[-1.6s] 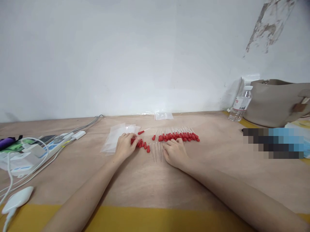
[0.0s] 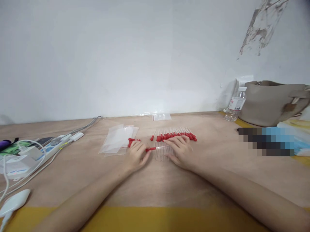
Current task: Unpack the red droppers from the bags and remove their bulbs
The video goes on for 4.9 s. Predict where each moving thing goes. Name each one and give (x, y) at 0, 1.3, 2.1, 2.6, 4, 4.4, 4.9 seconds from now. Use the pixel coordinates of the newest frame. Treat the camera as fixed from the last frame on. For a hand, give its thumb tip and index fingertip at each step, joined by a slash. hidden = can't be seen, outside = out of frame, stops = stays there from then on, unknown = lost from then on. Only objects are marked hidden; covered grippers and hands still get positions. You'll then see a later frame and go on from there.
red dropper bulb: (151, 149) (156, 166) (142, 139) hidden hidden hidden hidden
clear glass dropper tube: (163, 148) (163, 166) (165, 144) (161, 151) hidden hidden hidden
red dropper bulb: (152, 138) (152, 138) (152, 138) (152, 138) (148, 135) (155, 153) (155, 158)
clear glass dropper tube: (155, 131) (155, 131) (155, 131) (155, 131) (155, 129) (164, 154) (162, 158)
left hand: (149, 152)/(150, 151) (157, 166)/(156, 170) (140, 141)/(146, 136) (148, 148)/(150, 145) (147, 136)/(147, 136) (154, 155)/(154, 155) (158, 159)/(156, 158)
right hand: (166, 153)/(164, 142) (173, 165)/(165, 167) (170, 147)/(167, 146) (162, 149)/(162, 151) (173, 150)/(169, 143) (166, 156)/(164, 151) (165, 160)/(168, 163)

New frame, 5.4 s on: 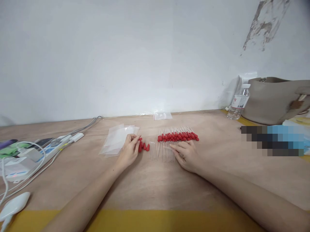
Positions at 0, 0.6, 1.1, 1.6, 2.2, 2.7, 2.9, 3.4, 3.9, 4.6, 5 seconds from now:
clear glass dropper tube: (167, 148) (155, 151) hidden hidden hidden hidden hidden hidden hidden hidden hidden
red dropper bulb: (159, 139) (159, 139) (159, 139) (159, 138) (161, 154) (162, 159) (162, 161) (138, 134) (125, 138) hidden hidden
clear glass dropper tube: hidden hidden hidden (160, 131) (170, 154) (168, 159) (168, 161) (170, 147) (160, 151) hidden hidden
left hand: (139, 141)/(143, 137) (146, 146)/(145, 146) (145, 141)/(145, 141) (162, 136)/(158, 138) (158, 155)/(159, 153) (164, 160)/(164, 159) (163, 161)/(164, 160) (137, 138)/(140, 135) (134, 137)/(130, 139) (155, 138)/(151, 138) (160, 138)/(155, 140)
right hand: (175, 150)/(170, 146) (156, 152)/(157, 153) (158, 160)/(158, 153) (178, 152)/(176, 153) (172, 157)/(168, 150) (169, 160)/(172, 163) (171, 162)/(171, 163) (179, 151)/(174, 146) (162, 147)/(161, 147) (168, 156)/(169, 155) (174, 153)/(174, 153)

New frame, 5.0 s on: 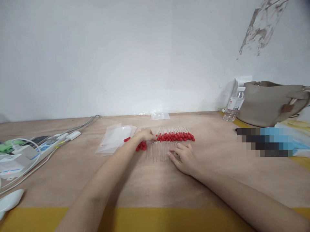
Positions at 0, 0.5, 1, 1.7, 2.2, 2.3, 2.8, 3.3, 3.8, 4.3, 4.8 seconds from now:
red dropper bulb: (156, 137) (152, 154) (155, 157) (155, 162) (133, 134) (132, 136) hidden hidden hidden hidden hidden
clear glass dropper tube: (159, 131) (162, 152) (162, 158) (163, 162) (166, 147) (164, 145) (150, 151) hidden hidden hidden hidden
red dropper bulb: hidden hidden hidden hidden hidden hidden hidden (158, 139) (159, 138) (153, 142) (156, 157)
clear glass dropper tube: hidden hidden hidden hidden hidden hidden hidden hidden (161, 132) (160, 132) (165, 157)
left hand: (157, 138)/(152, 140) (150, 156)/(150, 157) (158, 159)/(158, 158) (156, 163)/(155, 166) (132, 138)/(137, 135) (132, 137)/(137, 132) (141, 142)/(145, 140) (139, 146)/(144, 138) (162, 135)/(158, 138) (152, 146)/(150, 147) (153, 160)/(155, 159)
right hand: (170, 153)/(170, 153) (165, 158)/(163, 146) (164, 157)/(166, 160) (169, 162)/(166, 162) (172, 150)/(166, 145) (168, 148)/(162, 145) (151, 150)/(153, 151) (160, 159)/(163, 155) (172, 155)/(173, 157) (173, 152)/(170, 138) (166, 159)/(163, 154)

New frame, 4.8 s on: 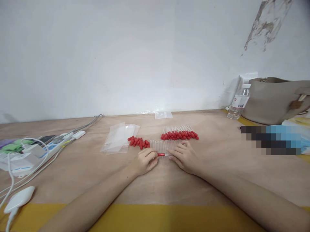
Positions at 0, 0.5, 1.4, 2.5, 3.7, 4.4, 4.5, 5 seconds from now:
red dropper bulb: (161, 155) (162, 158) (149, 152) hidden hidden hidden hidden hidden
clear glass dropper tube: (169, 155) (168, 158) (180, 149) (174, 149) hidden hidden hidden hidden
red dropper bulb: hidden hidden hidden hidden (154, 130) (156, 149) (158, 150) (163, 159)
clear glass dropper tube: hidden hidden hidden hidden (157, 123) (168, 149) (170, 150) (168, 159)
left hand: (157, 158)/(159, 157) (164, 159)/(164, 158) (153, 154)/(154, 157) (145, 143)/(148, 137) (155, 129)/(153, 133) (154, 151)/(157, 149) (156, 152)/(160, 151) (164, 159)/(162, 162)
right hand: (170, 157)/(168, 152) (171, 158)/(169, 159) (185, 153)/(176, 149) (172, 155)/(174, 148) (192, 136)/(191, 141) (186, 138)/(184, 141) (180, 147)/(178, 146) (171, 160)/(170, 161)

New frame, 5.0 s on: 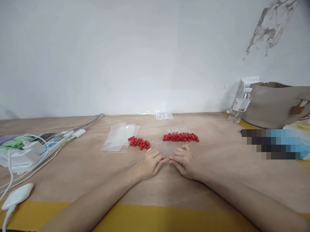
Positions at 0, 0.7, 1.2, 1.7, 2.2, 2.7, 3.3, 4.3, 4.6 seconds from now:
red dropper bulb: (163, 160) (153, 158) (125, 131) (128, 135) hidden hidden hidden hidden hidden
clear glass dropper tube: (169, 160) (173, 156) (177, 147) (178, 148) hidden hidden hidden hidden hidden
red dropper bulb: hidden hidden hidden hidden hidden (166, 136) (167, 146) (171, 164) (172, 164)
clear glass dropper tube: hidden hidden hidden hidden hidden (168, 130) (170, 137) (166, 164) (167, 164)
left hand: (164, 160)/(162, 163) (154, 157)/(153, 163) (128, 133)/(128, 128) (130, 130)/(129, 134) (159, 135)/(156, 135) (168, 139)/(164, 138) (165, 151)/(164, 151) (164, 165)/(164, 166) (167, 165)/(166, 166)
right hand: (171, 161)/(170, 162) (182, 158)/(175, 156) (180, 147)/(177, 147) (178, 145)/(179, 150) (193, 172)/(188, 154) unknown

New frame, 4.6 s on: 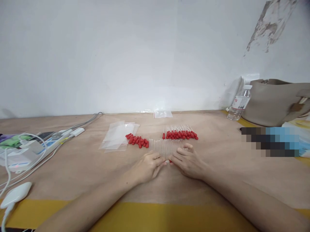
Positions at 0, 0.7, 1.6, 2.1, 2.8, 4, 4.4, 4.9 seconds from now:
red dropper bulb: (170, 162) (170, 160) (198, 136) (190, 140) hidden (192, 143) stops
clear glass dropper tube: (165, 162) (165, 160) (151, 139) (152, 148) (150, 148) hidden hidden hidden
red dropper bulb: hidden hidden hidden hidden (180, 134) (169, 154) (171, 156) (195, 134)
clear glass dropper tube: hidden hidden hidden hidden (178, 128) (164, 154) (164, 157) (153, 140)
left hand: (165, 163)/(164, 164) (164, 159)/(161, 162) (147, 144)/(152, 141) (152, 150)/(154, 149) (150, 150)/(153, 145) (161, 155)/(162, 154) (161, 158)/(161, 158) (148, 146)/(153, 140)
right hand: (173, 160)/(173, 162) (174, 159)/(170, 159) (198, 139)/(194, 137) (191, 142)/(192, 143) (175, 132)/(178, 135) (169, 155)/(168, 155) (173, 157)/(171, 158) (196, 135)/(192, 134)

